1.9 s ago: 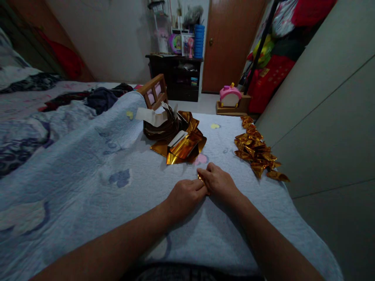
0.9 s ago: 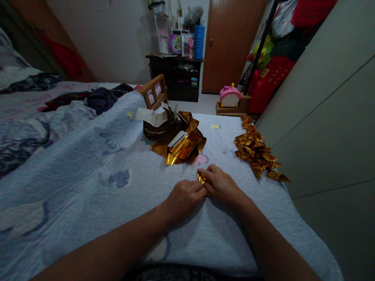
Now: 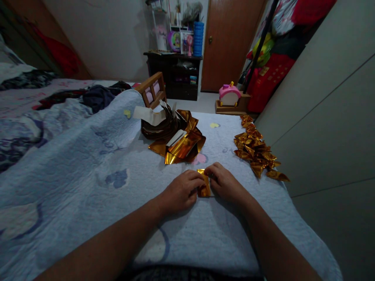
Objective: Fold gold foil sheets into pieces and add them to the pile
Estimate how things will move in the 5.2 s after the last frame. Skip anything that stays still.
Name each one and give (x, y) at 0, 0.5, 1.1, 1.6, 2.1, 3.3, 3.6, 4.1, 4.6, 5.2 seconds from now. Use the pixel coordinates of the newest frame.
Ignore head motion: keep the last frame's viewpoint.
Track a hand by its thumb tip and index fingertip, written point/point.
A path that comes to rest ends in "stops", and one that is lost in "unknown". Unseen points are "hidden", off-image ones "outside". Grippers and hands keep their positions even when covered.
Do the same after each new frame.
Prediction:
gold foil sheet: (204, 183) (204, 185) (204, 183) (204, 181) (205, 182) (204, 181) (204, 178) (203, 177) (200, 173) (200, 175)
left hand: (194, 192)/(208, 187) (194, 188)/(206, 183) (200, 187)/(205, 184) (202, 186)/(205, 185) (201, 185)/(205, 184) (202, 186)/(204, 185) (202, 186)/(204, 185) (200, 184)/(204, 185) stops
right hand: (212, 179)/(204, 178) (209, 178)/(205, 178) (209, 177)/(205, 178) (209, 178)/(206, 179) (208, 178)/(205, 179) (209, 178)/(206, 179) (204, 188)/(206, 185) (209, 189)/(207, 190) (207, 179)/(203, 181) (205, 185)/(201, 187)

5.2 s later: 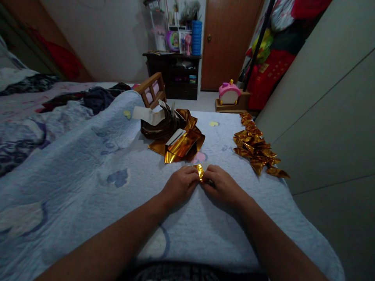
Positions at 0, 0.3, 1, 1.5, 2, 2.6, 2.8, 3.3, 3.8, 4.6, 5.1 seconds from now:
left hand: (198, 180)/(202, 182) (199, 181)/(200, 181) (199, 177)/(198, 178) (199, 177)/(197, 179) (201, 178)/(197, 179) (202, 177)/(197, 179) (201, 176)/(197, 179) (200, 177)/(201, 177) (200, 178)/(204, 178) (201, 178)/(207, 177) (199, 178)/(205, 175)
right hand: (205, 183)/(201, 185) (204, 182)/(201, 185) (209, 176)/(208, 181) (208, 176)/(209, 181) (208, 176)/(209, 180) (207, 176)/(209, 181) (207, 176)/(209, 180) (207, 177)/(209, 180) stops

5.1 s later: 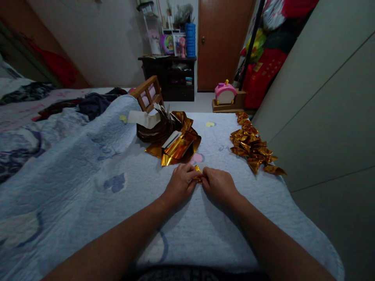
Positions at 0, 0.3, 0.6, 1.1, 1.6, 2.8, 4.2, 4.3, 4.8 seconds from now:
left hand: (197, 179)/(203, 176) (198, 179)/(203, 176) (198, 179)/(203, 177) (197, 179)/(202, 177) (197, 178)/(201, 173) (199, 185)/(199, 187) (197, 181)/(195, 182) stops
right hand: (203, 176)/(204, 179) (202, 177)/(204, 179) (203, 177)/(205, 175) (200, 179)/(204, 171) (209, 181)/(204, 167) (209, 181)/(207, 183) (203, 180)/(203, 169) (205, 180)/(204, 168) (208, 180)/(204, 166)

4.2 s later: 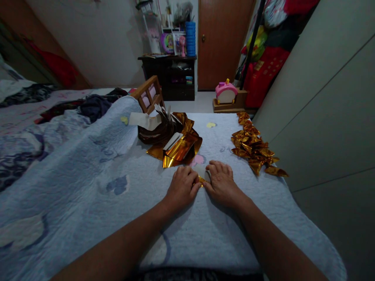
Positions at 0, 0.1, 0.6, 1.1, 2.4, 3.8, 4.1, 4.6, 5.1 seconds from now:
gold foil sheet: (201, 177) (201, 177) (203, 177) (199, 179) (200, 174) (198, 184) stops
left hand: (199, 182)/(197, 183) (199, 183)/(197, 183) (199, 183)/(197, 184) (199, 184)/(202, 170) (199, 176)/(198, 179) stops
right hand: (205, 181)/(205, 170) (206, 181)/(205, 169) (210, 181)/(205, 167) (205, 181)/(202, 173) (200, 175)/(202, 168) (203, 178)/(200, 182) (202, 179)/(199, 181) (200, 181)/(199, 185) (200, 183)/(200, 187)

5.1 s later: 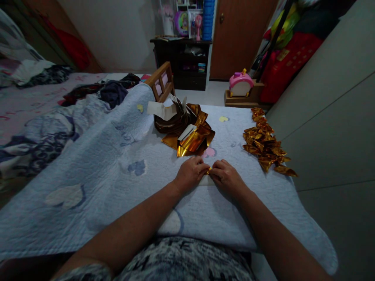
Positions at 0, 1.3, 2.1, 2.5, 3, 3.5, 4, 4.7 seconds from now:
left hand: (208, 170)/(209, 168) (209, 174)/(211, 175) (206, 170)/(210, 163) (206, 173)/(213, 164) (210, 168)/(208, 172) (208, 166)/(204, 174) (205, 163)/(206, 162) (204, 165)/(208, 161)
right hand: (210, 173)/(209, 177) (224, 178)/(212, 177) (212, 170)/(214, 169) (211, 172)/(211, 170) (209, 171)/(209, 174) (209, 171)/(211, 176) (214, 166)/(216, 162) (211, 173)/(208, 170)

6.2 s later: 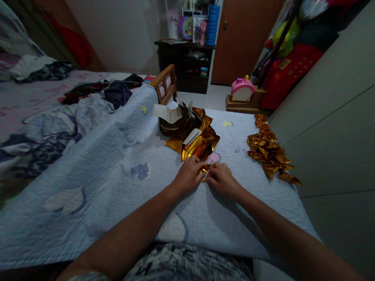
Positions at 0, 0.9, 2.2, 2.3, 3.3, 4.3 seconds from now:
right hand: (207, 177)/(208, 180) (207, 177)/(208, 179) (208, 176)/(208, 178) (207, 176)/(208, 178) (207, 176)/(208, 175) (213, 170)/(216, 167)

